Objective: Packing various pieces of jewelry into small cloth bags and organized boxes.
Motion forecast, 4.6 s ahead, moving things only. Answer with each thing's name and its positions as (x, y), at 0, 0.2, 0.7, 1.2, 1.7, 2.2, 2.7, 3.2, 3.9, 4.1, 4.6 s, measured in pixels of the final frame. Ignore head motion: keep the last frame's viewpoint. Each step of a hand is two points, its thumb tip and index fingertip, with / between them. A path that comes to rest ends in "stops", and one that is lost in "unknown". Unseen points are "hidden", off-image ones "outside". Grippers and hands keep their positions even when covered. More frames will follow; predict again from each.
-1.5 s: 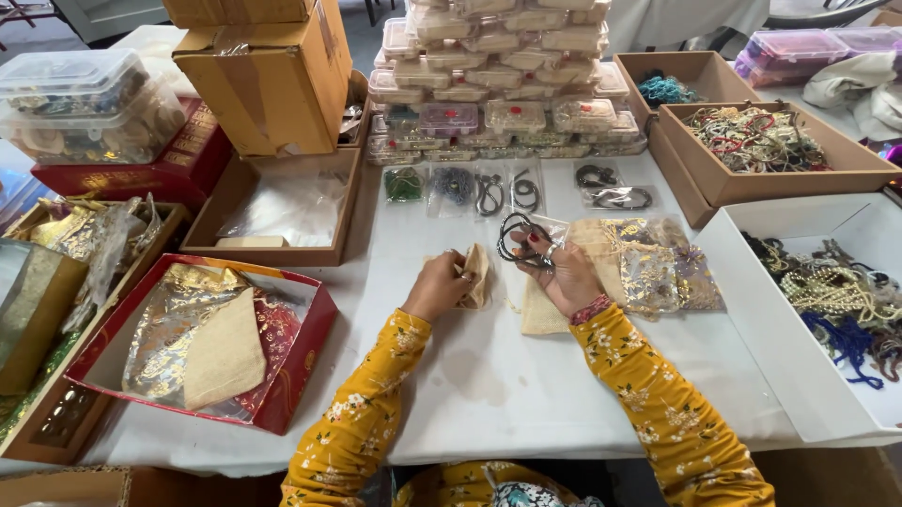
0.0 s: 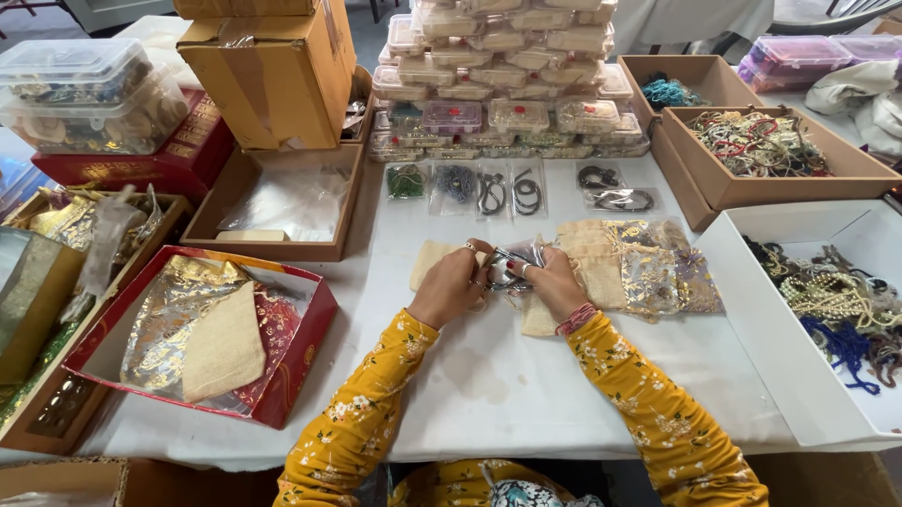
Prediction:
beige cloth drawstring pouch: (445, 268) (446, 271) (442, 283) (439, 284) (445, 282) (447, 272) (447, 275) (451, 276) (467, 269) (470, 259) (475, 266)
dark bead necklace in a clear plastic sleeve: (512, 269) (510, 271) (505, 276) (500, 289) (504, 292) (501, 275) (502, 280) (503, 281) hidden hidden hidden
left hand: (483, 267)/(485, 255) (487, 266)/(488, 254) (484, 268)/(486, 240) (481, 265)/(485, 236) (490, 271)/(494, 241) (484, 271)/(492, 238) (490, 273)/(494, 242) (493, 273)/(498, 239) (493, 261)/(496, 237) (447, 230)/(423, 199) (464, 252)/(469, 250)
right hand: (514, 264)/(510, 258) (505, 273)/(499, 256) (498, 278)/(493, 267) (501, 293)/(495, 289) (501, 294)/(493, 288) (505, 288)/(486, 263) (511, 293)/(498, 272) (509, 294)/(494, 275) (507, 273)/(495, 261) (518, 270)/(503, 248) (501, 284)/(489, 275)

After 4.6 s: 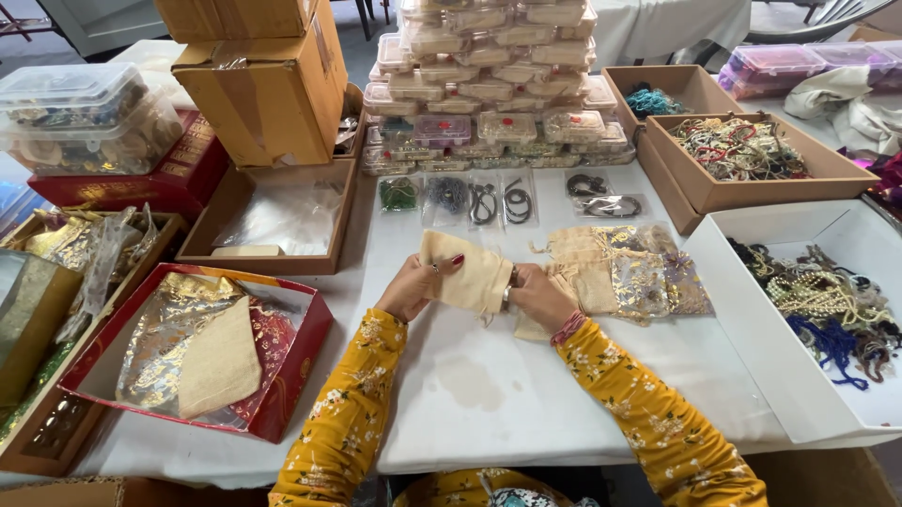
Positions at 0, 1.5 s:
left hand: (455, 261)/(460, 259) (512, 314)/(519, 281)
right hand: (493, 292)/(481, 283) (515, 272)/(498, 263)

